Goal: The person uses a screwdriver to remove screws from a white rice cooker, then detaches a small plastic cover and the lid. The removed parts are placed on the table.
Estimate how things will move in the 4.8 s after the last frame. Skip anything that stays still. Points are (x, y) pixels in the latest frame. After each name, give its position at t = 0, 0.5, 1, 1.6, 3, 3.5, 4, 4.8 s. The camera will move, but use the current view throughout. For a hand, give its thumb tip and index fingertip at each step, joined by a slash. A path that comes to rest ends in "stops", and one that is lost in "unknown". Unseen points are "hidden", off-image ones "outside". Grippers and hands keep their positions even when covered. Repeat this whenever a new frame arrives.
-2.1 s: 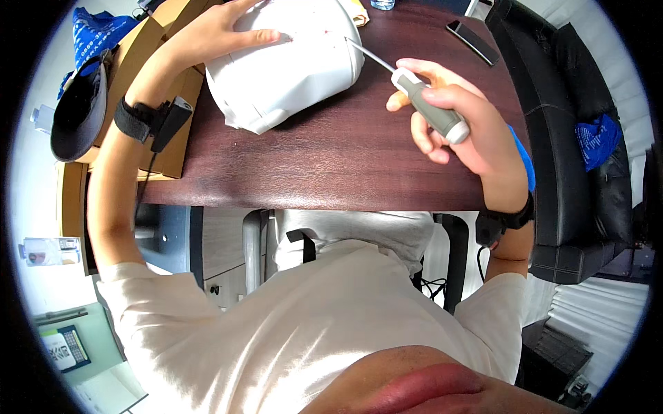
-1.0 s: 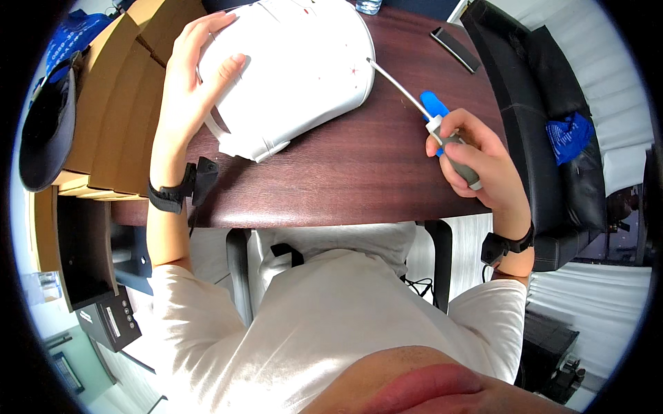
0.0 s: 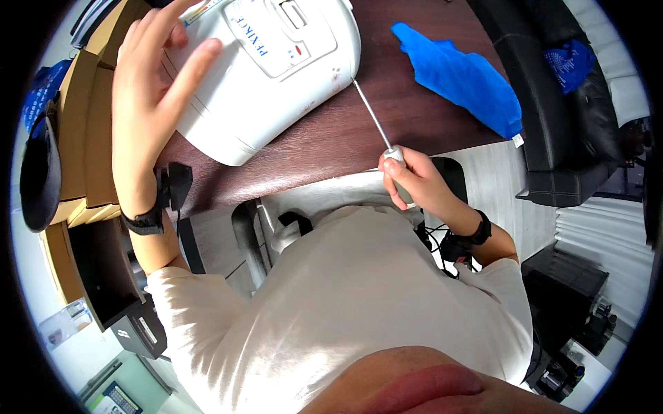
white rice cooker: (264, 70) (277, 86) (251, 64) (239, 55) (255, 49) (262, 34) (256, 25) (250, 15)
gray-handled screwdriver: (394, 155) (398, 162) (389, 123) (348, 124) (354, 97) (364, 97) (360, 84) (342, 46)
left hand: (216, 51)/(203, 4) (265, 91)/(224, 9) (230, 71)/outside (205, 22)/outside outside outside outside outside
right hand: (385, 162)/(384, 174) (387, 168)/(395, 187) (377, 122)/(384, 148) (347, 116)/(344, 143) (339, 58)/(341, 94) (350, 62)/(351, 95) (343, 48)/(347, 76) (320, 15)/(333, 43)

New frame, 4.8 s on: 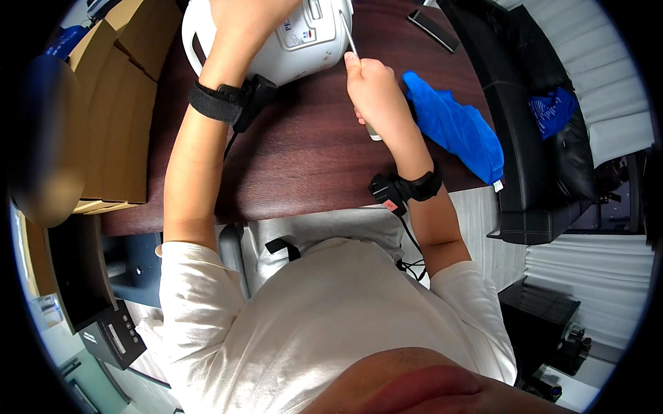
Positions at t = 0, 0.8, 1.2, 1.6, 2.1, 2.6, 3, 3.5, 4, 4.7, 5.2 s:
white rice cooker: (285, 39) (276, 40) (271, 38) (259, 33) (267, 28) (265, 25) (265, 22) (263, 15) (256, 20) (257, 10) (262, 11)
gray-handled screwdriver: (359, 88) (348, 124) (345, 124) (345, 115) (343, 111) (333, 91) (326, 78) (349, 67) (360, 70) (343, 66) (342, 67)
right hand: (347, 55)/(351, 82) (340, 93)/(342, 121) (336, 86)/(335, 115) (333, 74)/(335, 102) (330, 71)/(330, 91) (323, 51)/(317, 61) (324, 40)/(314, 52) (334, 36)/(328, 49) (337, 44)/(328, 58) (322, 33)/(312, 45) (321, 36)/(312, 49)

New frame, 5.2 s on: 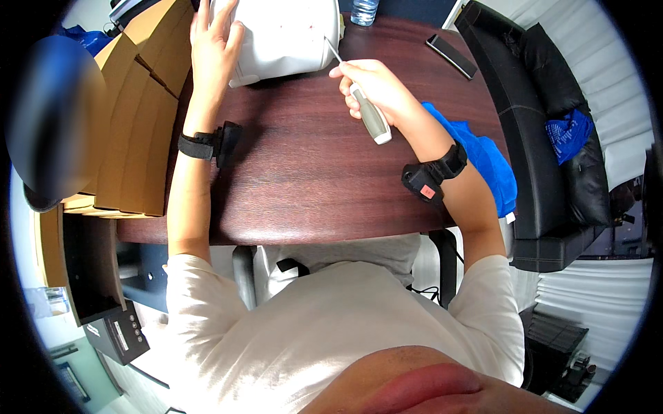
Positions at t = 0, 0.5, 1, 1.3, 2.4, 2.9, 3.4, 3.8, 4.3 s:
gray-handled screwdriver: (360, 97) (361, 100) (366, 95) (373, 88) (382, 71) (385, 76) (377, 91) (359, 110) (371, 101)
left hand: (241, 22)/outside outside outside outside outside outside stops
right hand: (340, 64)/(331, 77) (342, 69)/(333, 80) (345, 64)/(335, 76) (344, 58)/(336, 70) (348, 50)/(344, 62) (355, 55)/(345, 66) (343, 68)/(336, 82) (335, 76)/(323, 87) (341, 72)/(332, 85)

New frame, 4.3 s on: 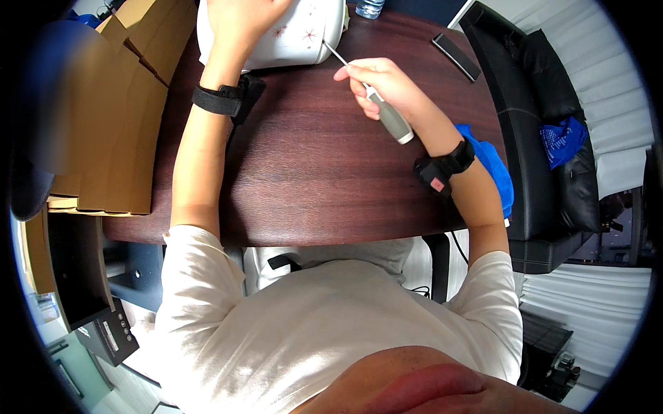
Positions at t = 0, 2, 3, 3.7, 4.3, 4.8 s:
white rice cooker: (290, 31) (288, 31) (277, 20) (273, 18) (271, 17) (281, 70)
gray-handled screwdriver: (377, 100) (320, 105) (364, 114) (356, 68) (351, 61) (380, 132)
left hand: outside outside outside outside (223, 10)/(216, 13) outside
right hand: (347, 67)/(336, 80) (319, 63)/(306, 71) (341, 77)/(336, 89) (346, 21)/(345, 34) (330, 13)/(331, 37) (340, 83)/(344, 106)

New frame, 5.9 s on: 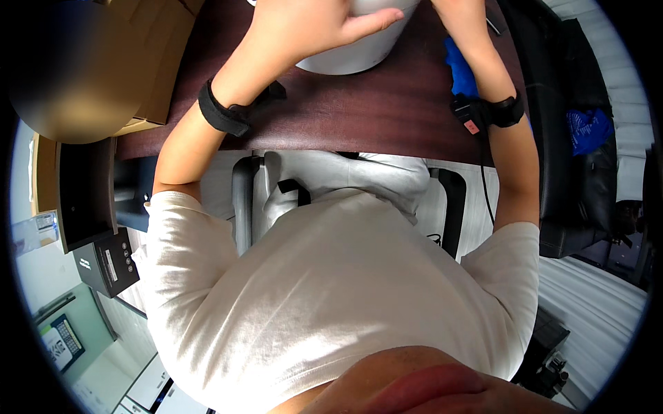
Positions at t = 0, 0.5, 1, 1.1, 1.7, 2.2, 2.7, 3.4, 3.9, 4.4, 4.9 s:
white rice cooker: (347, 36) (341, 5) (345, 0) (323, 5) outside outside outside outside outside outside outside
gray-handled screwdriver: hidden (451, 19) (444, 40) (446, 28) (454, 53) (452, 49) (461, 44) (453, 64) (429, 53) (413, 68) (398, 65)
left hand: (383, 10)/outside (306, 24)/outside (398, 20)/outside (417, 12)/outside outside (421, 1)/outside outside (342, 3)/outside outside outside outside
right hand: outside outside outside outside (436, 5)/(430, 10) (437, 2)/(425, 16) outside/(436, 11) (449, 17)/(433, 36) (422, 6)/(410, 26) (399, 29)/(395, 43) (395, 46)/(389, 36)

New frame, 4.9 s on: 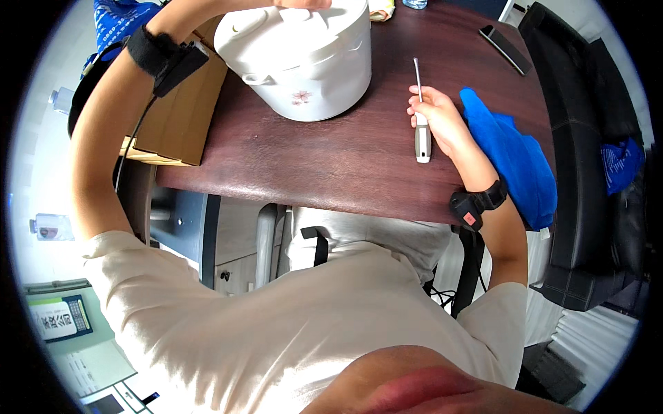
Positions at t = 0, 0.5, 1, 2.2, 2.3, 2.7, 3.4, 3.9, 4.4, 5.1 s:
white rice cooker: (300, 56) (331, 45) (328, 48) (319, 59) (318, 58) (329, 52) (328, 38) (331, 44) (329, 56) (329, 58)
gray-handled screwdriver: (422, 122) (433, 120) (432, 121) (421, 120) (422, 123) (425, 124) (425, 86) (438, 98) (423, 121) (426, 113)
left hand: (340, 2)/outside outside outside (327, 39)/outside (318, 82)/(312, 3) (346, 49)/outside (348, 33)/outside (353, 53)/outside (345, 71)/outside (343, 63)/outside
right hand: (418, 104)/(415, 92) (426, 96)/(421, 90) (425, 96)/(419, 90) (414, 120)/(421, 105) (418, 126)/(428, 113) (426, 133)/(430, 129) (425, 97)/(424, 86) (435, 110)/(439, 95) (413, 130)/(424, 115) (408, 123)/(431, 118)

